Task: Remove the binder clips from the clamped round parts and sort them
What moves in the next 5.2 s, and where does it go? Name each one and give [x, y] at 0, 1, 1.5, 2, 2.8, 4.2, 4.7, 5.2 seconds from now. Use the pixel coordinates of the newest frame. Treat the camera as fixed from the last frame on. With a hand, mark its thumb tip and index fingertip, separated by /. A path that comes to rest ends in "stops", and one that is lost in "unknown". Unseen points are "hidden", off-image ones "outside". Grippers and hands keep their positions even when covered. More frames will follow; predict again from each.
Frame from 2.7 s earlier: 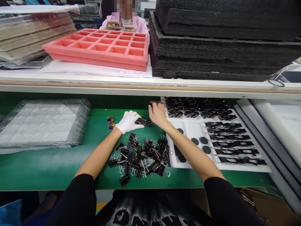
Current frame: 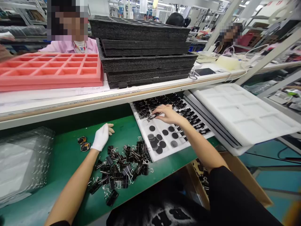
round watch case: [154, 116] [165, 117] [162, 119] stops
round watch case with orange insides: [85, 147] [85, 147] [85, 147] [83, 150] [117, 133] [118, 135] [116, 136] [115, 135]
black binder clip: [151, 117] [161, 118] stops
black binder clip: [158, 114] [169, 116] hidden hidden hidden hidden hidden hidden
black binder clip: hidden hidden hidden hidden hidden [127, 144] [125, 132] [125, 132]
dark round disc: [152, 128] [152, 128] hidden hidden [130, 128] [118, 134] [117, 135] [116, 135]
left hand: [106, 123]/[113, 126] [109, 125]/[114, 127] [111, 126]/[116, 129] [92, 147]/[80, 144] [121, 138]/[116, 128] [119, 138]/[119, 131] [120, 139]/[116, 133] [120, 140]/[117, 129]
right hand: [155, 117]/[151, 116] [165, 119]/[162, 116] [142, 138]/[139, 136] [146, 136]/[144, 136] [132, 125]/[130, 126] [125, 149]/[125, 149] [126, 131]/[124, 130] [125, 126]/[121, 124]

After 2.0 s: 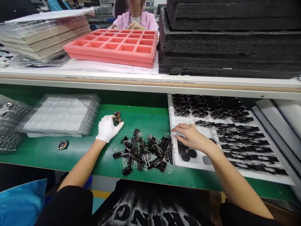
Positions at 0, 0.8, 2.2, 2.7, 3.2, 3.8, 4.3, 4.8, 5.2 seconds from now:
round watch case with orange insides: [116, 121] [146, 118] [146, 120] [145, 121] [144, 120] [143, 118] [146, 117] [150, 117] [149, 117]
black binder clip: hidden hidden [153, 132] [154, 121] [154, 121] [155, 118] [155, 120] [154, 119] [153, 117]
dark round disc: hidden [161, 119] [147, 120] [145, 121] [144, 119] [143, 118] [147, 117] stops
left hand: [122, 122]/[115, 116] [148, 124]/[146, 114] [146, 124]/[148, 117] [147, 125]/[144, 118] [147, 126]/[147, 115] [146, 123]/[144, 115] [149, 121]/[147, 115] [152, 122]/[151, 115] [153, 121]/[149, 116]
right hand: [176, 134]/[173, 133] [164, 117]/[161, 117] [150, 136]/[149, 136] [155, 120]/[153, 118] [156, 115]/[153, 112] [153, 102]/[154, 101] [157, 102]/[155, 102] [159, 103]/[157, 102] [159, 101]/[157, 99]

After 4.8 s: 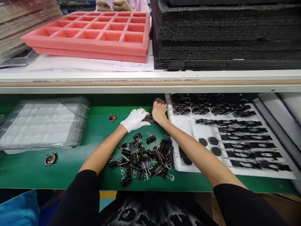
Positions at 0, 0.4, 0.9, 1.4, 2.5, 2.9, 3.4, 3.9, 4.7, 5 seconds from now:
round watch case with orange insides: [147, 119] [146, 118] [146, 125] [146, 121] [150, 123] [151, 124] [151, 123] [148, 121] [221, 128] [220, 127]
black binder clip: [151, 120] [150, 119] [145, 121] [142, 119] [145, 122] [146, 124] [147, 122] [143, 121] [213, 127] [213, 126]
black binder clip: [151, 139] [151, 139] [151, 135] [154, 124] [156, 124] [157, 124] [156, 123] [152, 121] [227, 129] [225, 129]
dark round disc: [147, 118] [146, 118] [146, 125] [147, 120] [151, 123] [151, 123] [151, 122] [148, 121] hidden hidden
left hand: [150, 124]/[148, 115] [150, 123]/[146, 117] [142, 121]/[143, 115] [145, 126]/[144, 114] [149, 128]/[146, 119] [150, 129]/[147, 120] [151, 127]/[148, 118] [138, 111]/[140, 121] [141, 113]/[143, 118] [140, 113]/[142, 119]
right hand: [156, 102]/[154, 100] [156, 101]/[153, 98] [154, 131]/[150, 132] [158, 121]/[155, 123] [157, 104]/[154, 103] [158, 105]/[154, 103] [158, 102]/[152, 103] [148, 125]/[147, 119] [212, 128]/[211, 125] [213, 129]/[212, 123]

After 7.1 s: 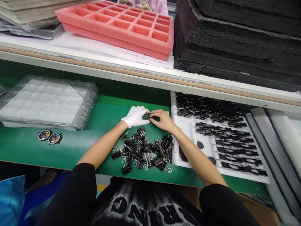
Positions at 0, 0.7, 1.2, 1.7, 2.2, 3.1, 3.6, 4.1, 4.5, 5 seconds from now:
black binder clip: hidden [141, 130] [144, 128] [147, 127] [156, 119] [155, 118] [150, 115] [145, 115] [140, 117] [143, 115]
black binder clip: hidden hidden hidden hidden hidden hidden [152, 131] [157, 121] [157, 117] [155, 119]
left hand: [149, 121]/[148, 113] [146, 118]/[147, 113] [150, 120]/[147, 113] [147, 118]/[143, 110] [148, 121]/[142, 114] [153, 122]/[148, 115] [148, 122]/[149, 110] [149, 124]/[151, 111] [142, 123]/[146, 113] [146, 120]/[146, 113]
right hand: [151, 119]/[150, 117] [146, 132]/[143, 127] [145, 133]/[146, 132] [147, 126]/[150, 129] [155, 102]/[156, 102] [160, 100]/[157, 100] [147, 129]/[150, 131] [160, 119]/[164, 125] [159, 115]/[161, 120] [156, 99]/[155, 101]

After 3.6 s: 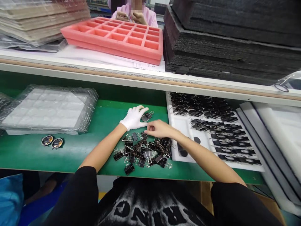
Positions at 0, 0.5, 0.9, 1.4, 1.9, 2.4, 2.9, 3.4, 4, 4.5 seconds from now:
round watch case with orange insides: [145, 118] [145, 119] [142, 120] [146, 118] [149, 118] [149, 118] [148, 118] [148, 115] [178, 121] [212, 128]
black binder clip: [148, 116] [143, 116] [139, 118] [141, 116] [144, 117] [145, 117] [144, 117] [144, 116] [172, 120] [206, 127]
black binder clip: [150, 130] [155, 120] [154, 117] [153, 119] [153, 119] [153, 119] [151, 119] [153, 115] [182, 121] [218, 129]
left hand: [147, 122]/[146, 111] [147, 124]/[149, 112] [141, 124]/[144, 114] [145, 121]/[144, 114] [147, 121]/[146, 114] [147, 122]/[147, 113] [144, 121]/[143, 115] [142, 112]/[138, 119] [141, 111]/[142, 118] [143, 113]/[142, 118]
right hand: [146, 128]/[149, 130] [158, 118]/[162, 124] [156, 115]/[159, 119] [152, 100]/[152, 102] [157, 101]/[155, 102] [156, 102]/[154, 103] [152, 107]/[153, 105] [148, 116]/[145, 113] [178, 122]/[173, 120] [208, 130]/[204, 127]

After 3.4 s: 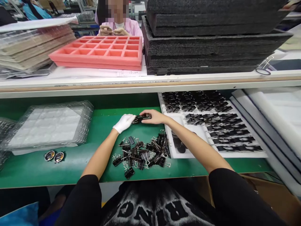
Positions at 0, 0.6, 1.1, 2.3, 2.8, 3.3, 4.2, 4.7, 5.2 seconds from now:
round watch case with orange insides: [142, 118] [169, 120] [206, 122] hidden hidden hidden hidden hidden hidden
round watch case with silver rim: [59, 157] [59, 157] [59, 157] [59, 157] [59, 157] [62, 159] [110, 133] [131, 122] [130, 123]
black binder clip: [138, 119] [164, 120] [200, 122] hidden hidden hidden hidden hidden hidden
black binder clip: [147, 117] [173, 120] [211, 122] hidden hidden hidden hidden hidden hidden
grey round disc: hidden hidden [194, 134] [194, 133] hidden hidden hidden [153, 123] [131, 122]
left hand: [136, 116]/[133, 123] [135, 115]/[137, 122] [137, 117]/[138, 122] [137, 117]/[138, 121] [116, 129]/[121, 132] [58, 152]/[42, 151] [128, 129]/[134, 120] [134, 126]/[132, 119] [135, 126]/[130, 123]
right hand: [141, 119]/[139, 117] [169, 121]/[165, 119] [202, 124]/[198, 122] [197, 134]/[193, 131] [198, 137]/[193, 136] [198, 134]/[194, 133] [197, 136]/[190, 135] [155, 123]/[152, 121] [132, 122]/[133, 121]

